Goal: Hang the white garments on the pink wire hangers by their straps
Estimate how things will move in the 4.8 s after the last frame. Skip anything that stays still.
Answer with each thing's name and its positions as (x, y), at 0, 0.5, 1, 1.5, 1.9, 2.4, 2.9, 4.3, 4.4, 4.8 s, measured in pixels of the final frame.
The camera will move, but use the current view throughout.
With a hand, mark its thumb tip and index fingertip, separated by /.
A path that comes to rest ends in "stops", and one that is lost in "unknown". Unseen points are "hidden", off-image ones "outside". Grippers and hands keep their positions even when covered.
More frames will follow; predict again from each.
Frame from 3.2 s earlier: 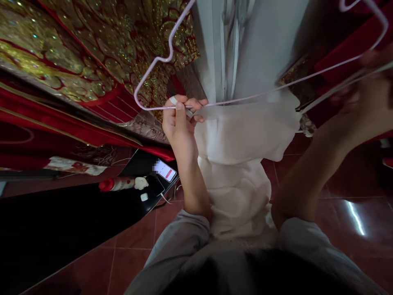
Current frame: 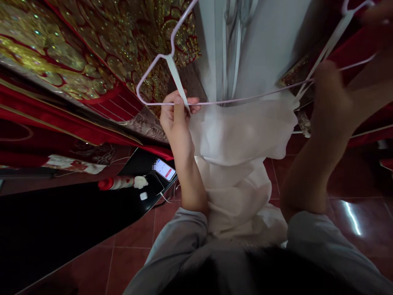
pink wire hanger: (243, 99) (227, 103) (227, 104) (228, 104) (237, 99) (239, 100) (248, 97) (246, 103) (247, 103) (239, 98)
left hand: (173, 94)/(183, 96) (185, 105)/(184, 108) (72, 97)/(103, 71) (184, 95)/(194, 106) (189, 96)/(196, 106) (186, 97)/(195, 104) (189, 96)/(196, 105) (164, 60)/(169, 72) (152, 61)/(161, 79) (158, 97)/(162, 97)

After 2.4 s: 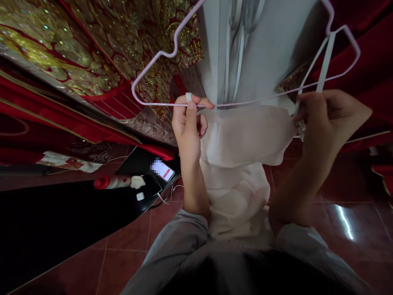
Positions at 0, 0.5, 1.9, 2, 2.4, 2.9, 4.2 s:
pink wire hanger: (243, 102) (251, 100) (249, 106) (249, 105) (242, 101) (251, 98) (248, 101)
left hand: (191, 97)/(199, 105) (193, 96)/(199, 105) (171, 61)/(175, 72) (159, 61)/(166, 78) (163, 96)/(167, 96) (167, 93)/(170, 99) (168, 95)/(172, 103)
right hand: (310, 100)/(297, 102) (348, 55)/outside (271, 105)/(267, 96) (269, 106)/(264, 98) (268, 108)/(271, 91) (358, 56)/(391, 34) (275, 97)/(272, 80)

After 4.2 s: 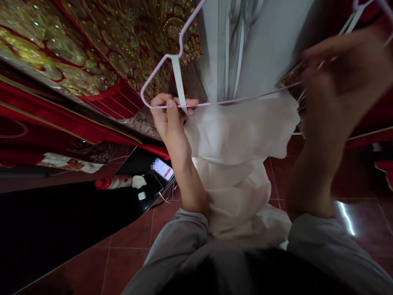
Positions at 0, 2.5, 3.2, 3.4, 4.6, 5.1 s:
pink wire hanger: (249, 98) (257, 97) (246, 100) (246, 100) (247, 95) (241, 97)
left hand: (166, 94)/(171, 102) (186, 100)/(195, 108) (137, 106)/(132, 94) (177, 82)/(160, 71) (174, 95)/(183, 102) (175, 98)/(183, 103)
right hand: (277, 94)/(273, 75) (358, 83)/(379, 53) (265, 102)/(284, 76) (267, 105)/(288, 80) (322, 84)/(363, 41) (324, 72)/(349, 36)

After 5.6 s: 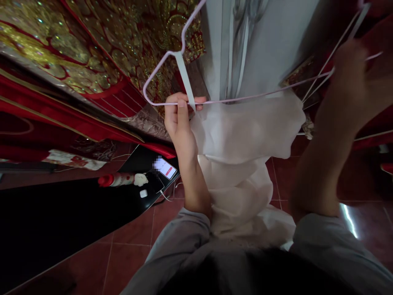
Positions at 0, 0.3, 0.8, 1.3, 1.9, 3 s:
pink wire hanger: (249, 98) (234, 100) (232, 102) (234, 102) (251, 95) (251, 97)
left hand: (180, 95)/(187, 102) (179, 101)/(186, 106) (133, 81)/(167, 76) (177, 99)/(193, 99) (191, 97)/(198, 106) (192, 99)/(200, 108)
right hand: (341, 46)/outside (233, 120)/(233, 99) (239, 120)/(238, 100) (238, 121)/(237, 100) (293, 92)/(294, 89) unknown

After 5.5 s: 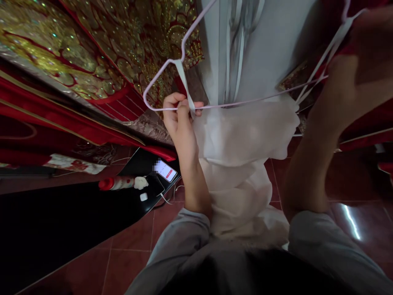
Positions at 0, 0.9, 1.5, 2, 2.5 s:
pink wire hanger: (249, 102) (233, 104) (245, 97) stops
white strappy garment: (239, 164) (230, 164) (238, 162) stops
left hand: (183, 99)/(181, 101) (100, 87)/(115, 63) (186, 101)/(197, 106) (178, 98)/(191, 103) (178, 97)/(190, 104)
right hand: (331, 54)/(337, 27) (242, 121)/(236, 105) (302, 92)/(311, 78) (306, 87)/(298, 91) (374, 78)/outside

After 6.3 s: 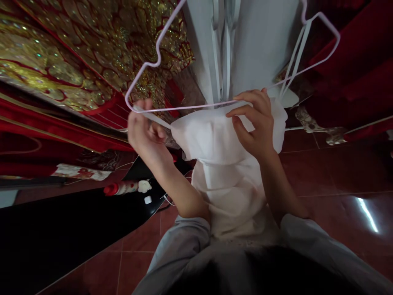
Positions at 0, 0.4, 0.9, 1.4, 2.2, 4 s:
pink wire hanger: (221, 103) (224, 100) (226, 100) (234, 98) (224, 103) (232, 97)
left hand: (138, 109)/(149, 105) (164, 105)/(177, 110) (165, 106)/(177, 112) (167, 105)/(179, 110) (143, 100)/(133, 89) (163, 104)/(168, 108)
right hand: (236, 119)/(229, 119) (290, 104)/(303, 88) (296, 68)/(288, 52) (337, 64)/(349, 43) (253, 99)/(242, 91) (257, 104)/(263, 70)

